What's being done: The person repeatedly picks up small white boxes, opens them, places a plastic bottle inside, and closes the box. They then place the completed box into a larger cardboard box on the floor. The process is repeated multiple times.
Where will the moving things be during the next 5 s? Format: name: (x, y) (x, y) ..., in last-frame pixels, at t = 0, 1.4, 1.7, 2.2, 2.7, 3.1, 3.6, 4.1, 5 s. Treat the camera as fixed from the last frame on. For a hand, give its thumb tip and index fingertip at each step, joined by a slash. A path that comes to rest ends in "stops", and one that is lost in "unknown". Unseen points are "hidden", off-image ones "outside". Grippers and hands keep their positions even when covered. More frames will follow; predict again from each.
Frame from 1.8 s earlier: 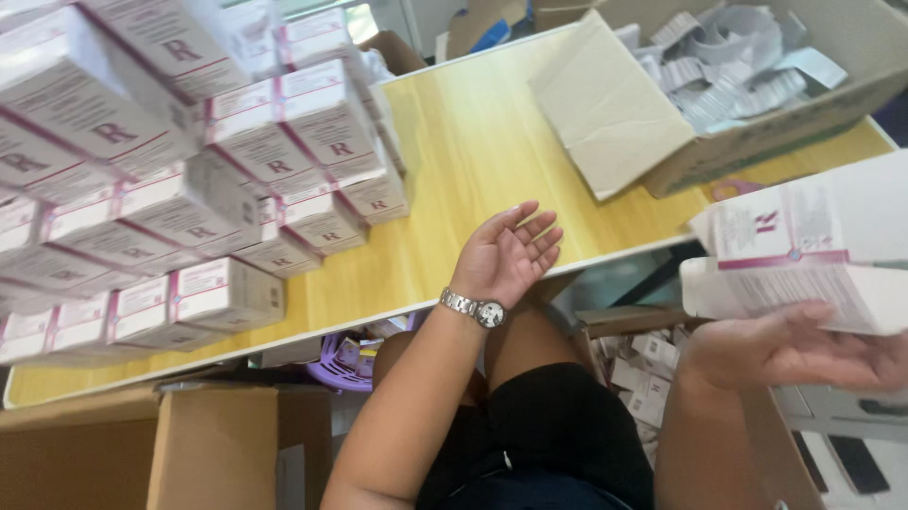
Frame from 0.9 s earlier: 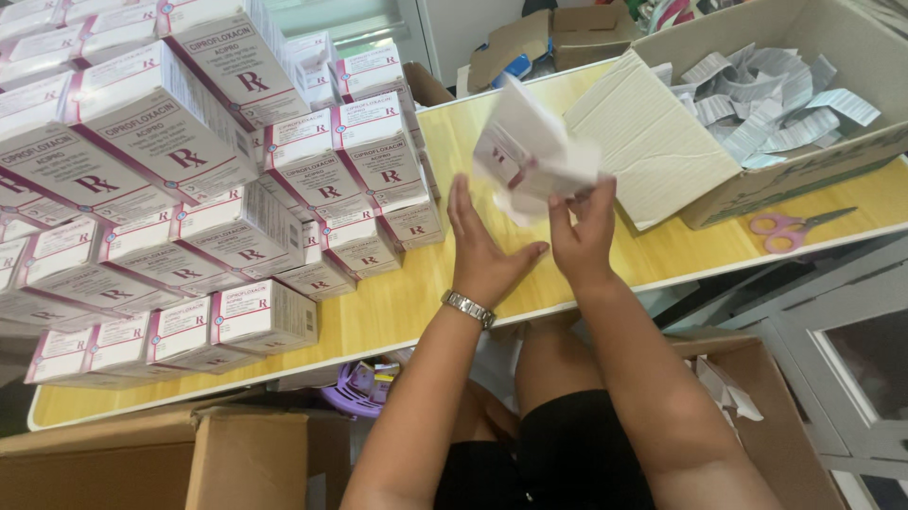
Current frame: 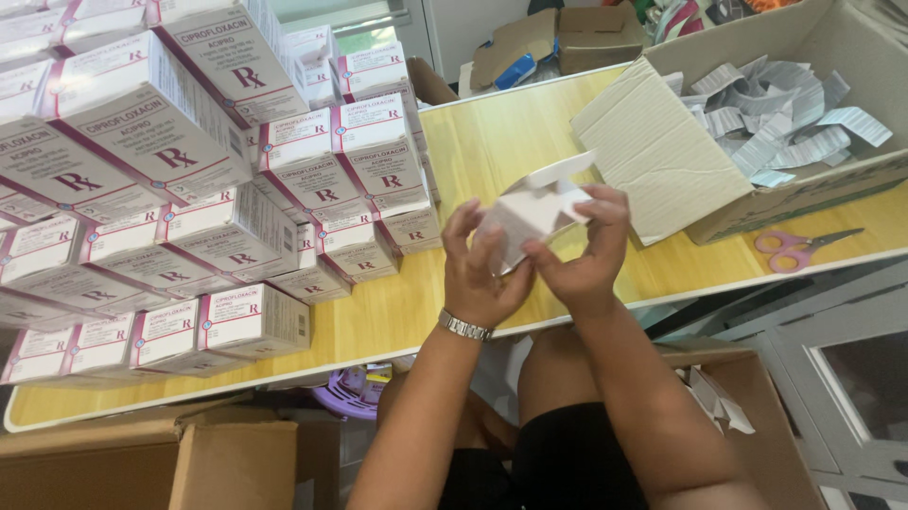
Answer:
white and magenta Rx medicine carton: (533, 215) (523, 249) (522, 240) (522, 230) (521, 231) (521, 232) (507, 239) (548, 214) (529, 232)
left hand: (533, 259)/(491, 222) (536, 272)/(494, 205) (532, 266)/(491, 203) (532, 260)/(494, 200) (532, 262)/(498, 201) (533, 263)/(489, 200) (521, 258)/(486, 209) (486, 232)/(509, 230) (525, 260)/(491, 243)
right hand: (526, 246)/(579, 205) (533, 224)/(530, 226) (550, 218)/(557, 198) (554, 212)/(557, 204) (551, 218)/(558, 210) (543, 217)/(551, 207) (542, 237)/(525, 206) (537, 254)/(552, 200) (545, 246)/(576, 193)

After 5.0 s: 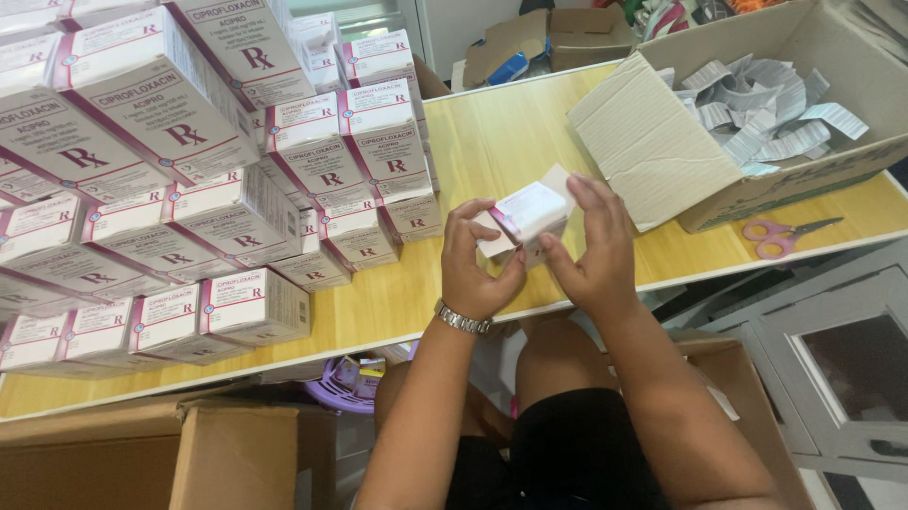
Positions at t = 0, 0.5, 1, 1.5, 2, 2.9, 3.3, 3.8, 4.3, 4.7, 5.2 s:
curled printed paper leaflet: hidden hidden hidden (777, 7) (599, 92) (537, 210) (524, 208) (530, 237) hidden hidden hidden
left hand: (523, 248)/(490, 231) (517, 253)/(465, 186) (531, 261)/(486, 189) (540, 261)/(490, 186) (537, 264)/(486, 189) (539, 263)/(488, 186) (533, 259)/(488, 191) (534, 261)/(510, 223) (532, 262)/(502, 229) (532, 266)/(510, 229) (532, 261)/(509, 215)
right hand: (544, 234)/(574, 181) (656, 164)/(665, 148) (682, 154)/(680, 145) (837, 19)/outside (679, 71)/(674, 68) (554, 232)/(536, 203) (515, 241)/(517, 228) (536, 222)/(540, 210) (570, 236)/(563, 220) (537, 239)/(529, 232) (531, 236)/(524, 220)

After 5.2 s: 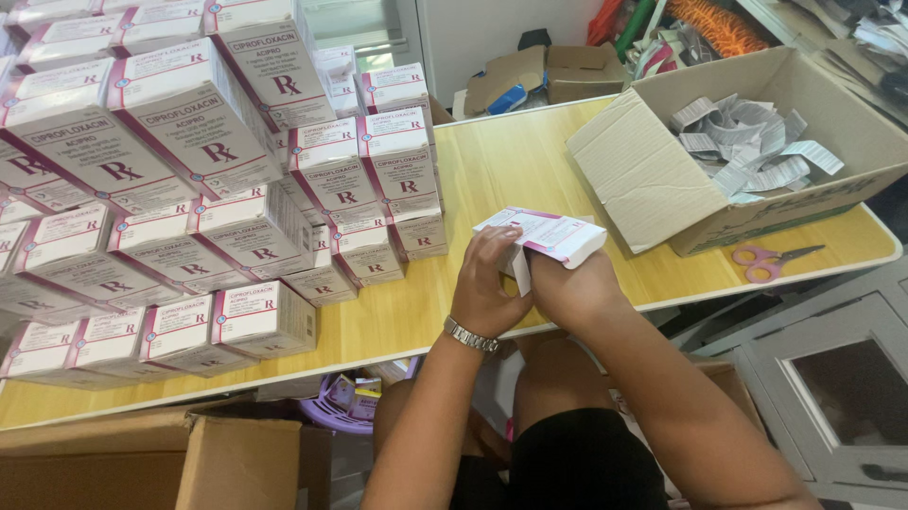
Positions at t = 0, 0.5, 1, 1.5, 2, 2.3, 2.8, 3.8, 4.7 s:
curled printed paper leaflet: hidden hidden (548, 229) (595, 245) (459, 408) (414, 385) (359, 406) (380, 385) (488, 334)
clear plastic bottle: hidden hidden hidden hidden hidden hidden hidden outside (560, 366)
left hand: (535, 278)/(515, 234) (533, 278)/(526, 239) (536, 267)/(485, 215) (547, 298)/(465, 238) (472, 408)/(452, 363) (321, 397)/(259, 312) outside outside (562, 419)/(546, 343)
right hand: (534, 255)/(527, 239) (538, 259)/(534, 242) (581, 226)/(591, 211) (629, 242)/(657, 218) (465, 358)/(444, 319) (412, 370)/(401, 344) (361, 396)/(366, 391) (380, 369)/(377, 362) (533, 308)/(526, 318)

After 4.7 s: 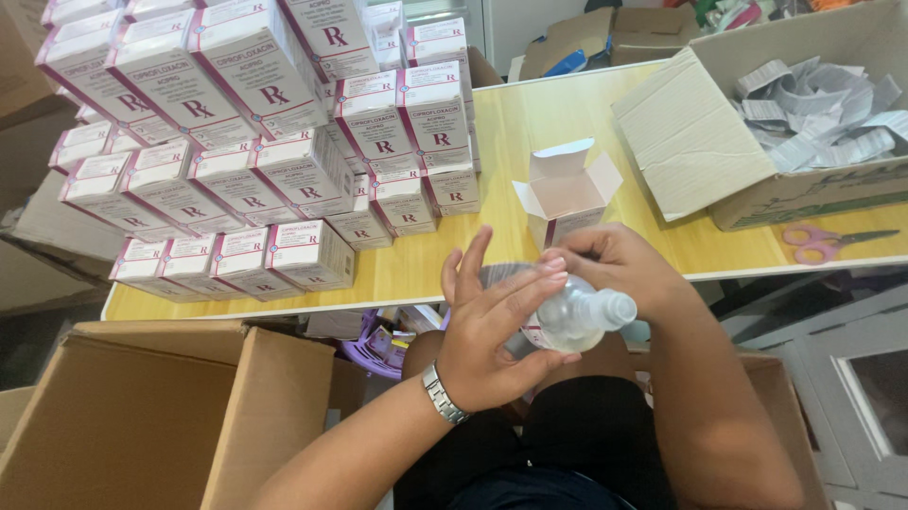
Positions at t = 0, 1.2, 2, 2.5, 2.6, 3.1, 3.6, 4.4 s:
curled printed paper leaflet: (505, 279) (548, 234) (577, 198) (560, 198) (562, 198) (570, 202) hidden hidden
clear plastic bottle: (572, 315) (577, 211) (575, 171) (563, 170) (565, 169) (574, 180) hidden hidden
left hand: (566, 358)/(552, 282) (569, 296)/(540, 275) (567, 259)/(512, 177) (579, 235)/(524, 158) (579, 233)/(522, 156) (569, 231)/(529, 161) (573, 231)/(517, 161) (573, 233)/(513, 161)
right hand: (554, 262)/(547, 272) (574, 252)/(604, 205) (572, 209)/(604, 149) (557, 199)/(590, 150) (554, 202)/(587, 155) (558, 207)/(598, 166) (561, 200)/(552, 176) (577, 210)/(559, 194)

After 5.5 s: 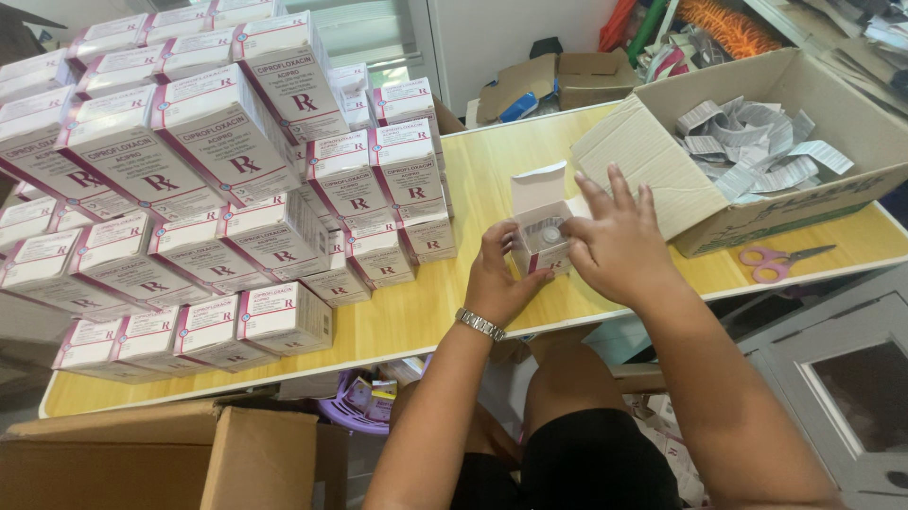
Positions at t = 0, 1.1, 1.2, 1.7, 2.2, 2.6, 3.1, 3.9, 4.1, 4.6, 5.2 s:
white and magenta Rx medicine carton: (543, 237) (541, 240) (537, 238) (540, 240) (539, 239) (542, 238) (416, 290) (354, 295) (353, 296) (328, 313) (328, 313)
left hand: (553, 274)/(511, 222) (544, 267)/(499, 207) (542, 267)/(500, 205) (544, 269)/(527, 214) (535, 253)/(535, 222) (531, 252)/(531, 226) (403, 318)/(394, 292) (348, 327)/(330, 307) (352, 327)/(329, 305) (513, 365)/(501, 355) (694, 403)/(694, 394)
right hand: (575, 240)/(563, 222) (551, 241)/(540, 228) (549, 233)/(538, 226) (554, 237)/(542, 229) (545, 243)/(538, 231) (541, 252)/(543, 235) (412, 315)/(409, 294) (343, 322)/(338, 304) (349, 324)/(340, 295) (511, 312)/(510, 302) (689, 399)/(689, 388)

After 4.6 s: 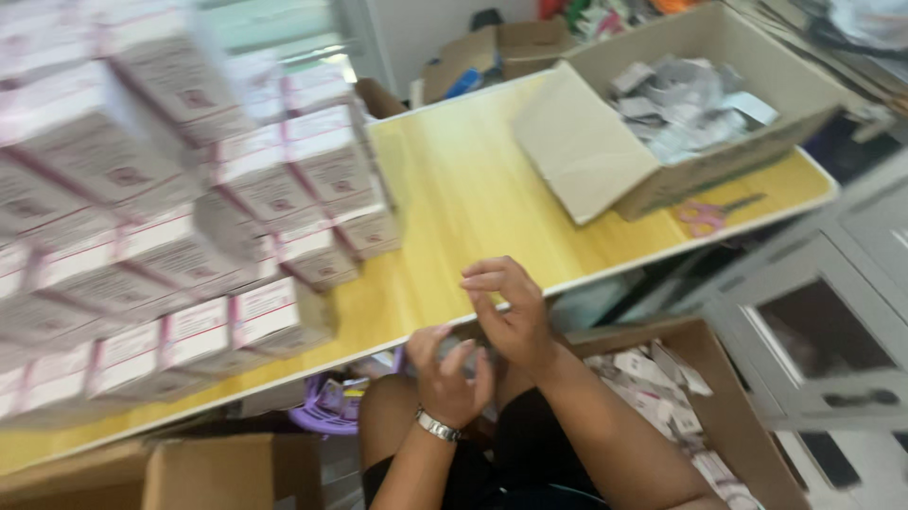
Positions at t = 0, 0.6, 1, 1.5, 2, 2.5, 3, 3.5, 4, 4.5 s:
white and magenta Rx medicine carton: hidden hidden hidden hidden (667, 367) (699, 324) (641, 278) (480, 205) (485, 227) (503, 217)
left hand: (482, 346)/(466, 337) (670, 362)/(670, 354) (612, 344)/(612, 343) (622, 356)/(622, 355) (622, 354)/(622, 353) (688, 383)/(659, 312) (663, 343)/(602, 253) (488, 255)/(429, 189) (442, 213)/(451, 189) (506, 250)/(450, 177)
right hand: (473, 292)/(470, 282) (666, 358)/(665, 348) (649, 367)/(649, 357) (655, 350)/(656, 349) (664, 353)/(660, 351) (690, 374)/(693, 357) (664, 322)/(684, 300) (529, 211)/(507, 172) (527, 245)/(509, 173) (540, 217)/(515, 169)

